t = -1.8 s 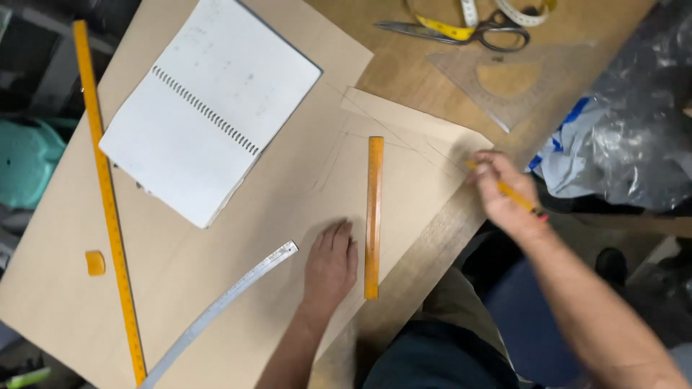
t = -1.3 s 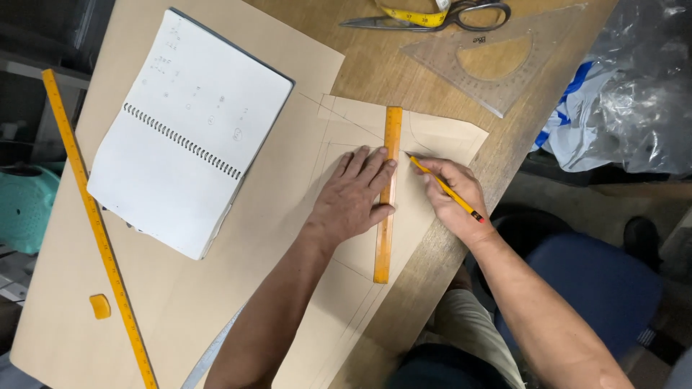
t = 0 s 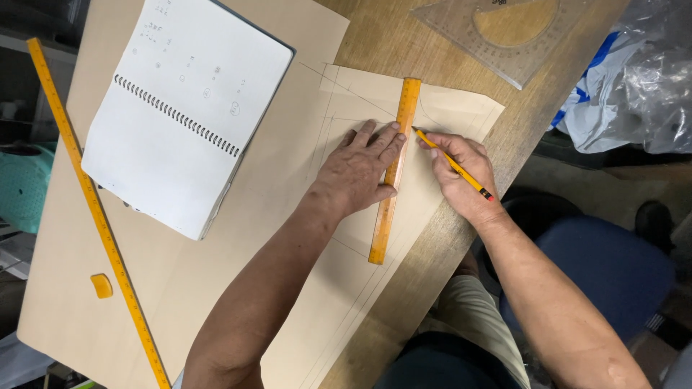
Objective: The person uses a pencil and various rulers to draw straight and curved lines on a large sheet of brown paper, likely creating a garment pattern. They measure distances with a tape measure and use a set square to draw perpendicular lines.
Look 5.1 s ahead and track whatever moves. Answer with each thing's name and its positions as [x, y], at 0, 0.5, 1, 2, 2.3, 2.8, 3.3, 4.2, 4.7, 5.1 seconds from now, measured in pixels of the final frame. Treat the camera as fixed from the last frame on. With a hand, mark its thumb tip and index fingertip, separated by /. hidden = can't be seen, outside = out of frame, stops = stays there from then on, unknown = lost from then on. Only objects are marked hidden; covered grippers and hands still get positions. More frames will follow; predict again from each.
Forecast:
short orange ruler: [394, 171] [392, 171] [394, 172] [399, 183] [400, 184] [405, 190] [415, 198] [436, 208] [438, 209] [444, 221]
yellow pencil with red eraser: [452, 163] [449, 171] [452, 170] [452, 178] [455, 185] [457, 186] [461, 185] [469, 193] [497, 221] [533, 269]
left hand: [392, 190]/[399, 139] [392, 190]/[398, 139] [393, 192]/[399, 142] [400, 202]/[398, 154] [401, 203]/[397, 155] [410, 210]/[398, 161] [423, 217]/[403, 173] [449, 223]/[416, 188] [454, 225]/[418, 189] [459, 230]/[416, 195]
right hand: [433, 150]/[425, 139] [429, 157]/[419, 147] [433, 159]/[423, 148] [432, 171]/[421, 161] [433, 178]/[421, 169] [438, 180]/[423, 170] [436, 181]/[422, 173] [442, 193]/[428, 186] [464, 224]/[458, 224] [513, 276]/[502, 260]

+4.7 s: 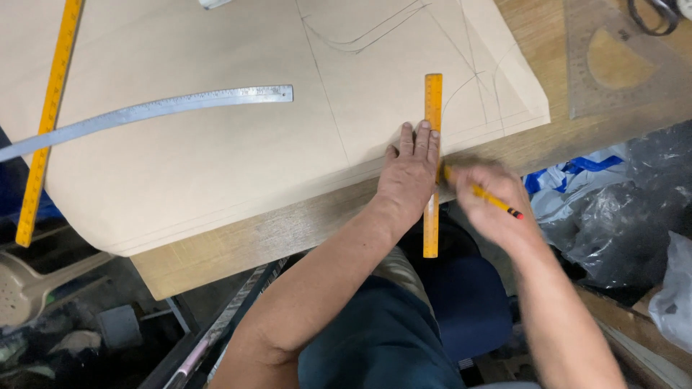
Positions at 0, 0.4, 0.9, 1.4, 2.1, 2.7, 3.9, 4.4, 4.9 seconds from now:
short orange ruler: [432, 165] [433, 176] [303, 172] [174, 83] [161, 56] [180, 48] [182, 70] stops
yellow pencil with red eraser: [484, 194] [461, 258] [341, 253] [353, 237] [345, 223] [344, 221] outside [517, 96] [492, 141]
yellow and white tape measure: hidden outside outside outside outside outside outside outside [375, 39]
left hand: [433, 187]/[433, 136] [438, 191]/[433, 136] [305, 194]/[300, 167] [145, 124]/[149, 111] [190, 135]/[179, 101] [141, 95]/[119, 66] [411, 174]/[405, 147] [516, 8]/[516, 10] outside
right hand: [458, 180]/[451, 179] [447, 251]/[442, 239] [330, 254]/[331, 257] [350, 245]/[351, 241] [341, 231]/[352, 229] [339, 232]/[352, 227] outside [535, 92]/[517, 78] [497, 144]/[477, 123]

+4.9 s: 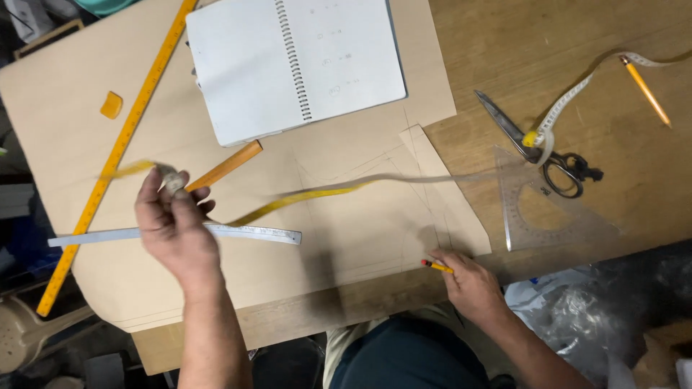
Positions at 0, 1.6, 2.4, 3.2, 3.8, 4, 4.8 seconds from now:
yellow pencil with red eraser: [443, 268] [378, 289] [380, 288] [380, 286] [354, 296] [371, 293] [409, 277]
yellow and white tape measure: [351, 186] [294, 264] [244, 298] [268, 294] [271, 289] [280, 278] [307, 282]
left hand: [177, 192]/[156, 171] [210, 308]/[203, 303] unknown
right hand: [447, 271]/[433, 251] [389, 295]/[383, 266] [390, 288]/[386, 260] [390, 289]/[388, 261] [370, 300]/[368, 274] [386, 300]/[386, 271] [423, 281]/[426, 258]

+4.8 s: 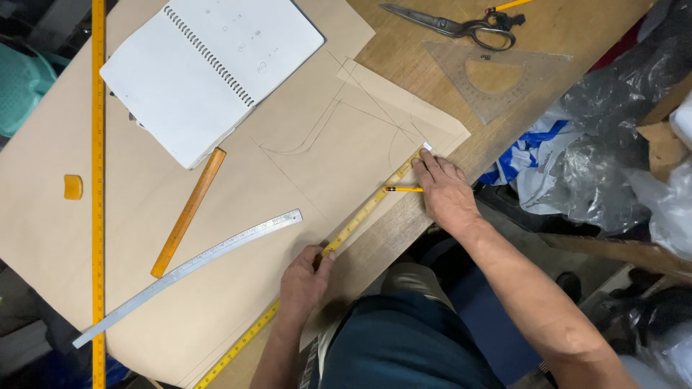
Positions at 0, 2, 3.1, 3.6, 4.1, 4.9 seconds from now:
yellow pencil with red eraser: [411, 189] [424, 179] [419, 172] [410, 168] [313, 292] [203, 382]
yellow and white tape measure: [327, 251] [282, 281] [287, 275] hidden hidden [248, 303]
left hand: [337, 252]/[327, 252] [170, 374]/[177, 375] [185, 363]/[185, 369] unknown
right hand: [425, 186]/[416, 164] [435, 184]/[419, 166] [429, 177]/[416, 157] [401, 175]/[401, 170] [308, 298]/[295, 288] [189, 380]/[178, 376]

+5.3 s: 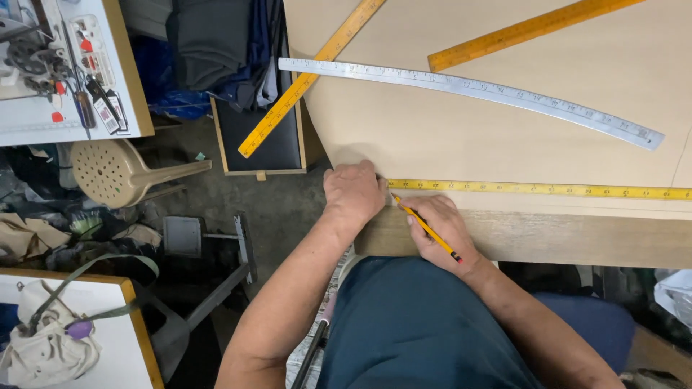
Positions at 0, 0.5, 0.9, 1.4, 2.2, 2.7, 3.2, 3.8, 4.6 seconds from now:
yellow pencil with red eraser: [428, 228] [419, 226] [419, 239] [416, 228] [388, 225] [384, 226] [392, 232] [491, 259] outside
yellow and white tape measure: [524, 188] [508, 186] [486, 187] [449, 189] [441, 187] [449, 187] [557, 187] [609, 205] hidden
left hand: [381, 181]/[366, 183] [380, 182]/[366, 184] [378, 182]/[366, 184] [348, 180]/[340, 180] [347, 178]/[340, 181] [347, 178]/[339, 181] [353, 176]/[340, 181] [362, 185]/[349, 184] outside
right hand: [409, 215]/[400, 202] [401, 213]/[394, 201] [401, 217]/[394, 198] [400, 213]/[398, 191] [372, 213]/[366, 205] [370, 215]/[360, 198] [375, 218]/[372, 207] [479, 235]/[468, 216] outside

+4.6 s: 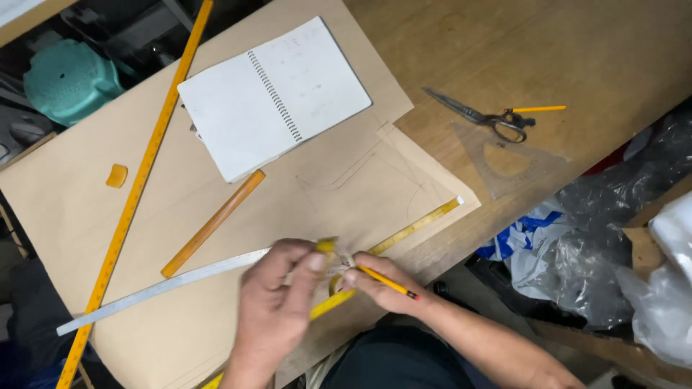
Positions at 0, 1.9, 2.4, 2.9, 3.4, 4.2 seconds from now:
yellow pencil with red eraser: [384, 280] [457, 173] [403, 112] [402, 110] [409, 107] [439, 184]
yellow and white tape measure: [341, 276] [458, 127] [484, 93] [484, 93] [484, 93] hidden
large brown paper sheet: [227, 184] [227, 184] [260, 180] [232, 177] [258, 177] [272, 164]
right hand: [347, 274]/[337, 269] [445, 175]/[448, 153] [392, 121]/[392, 93] [385, 116]/[392, 91] [393, 118]/[398, 91] [427, 183]/[421, 189]

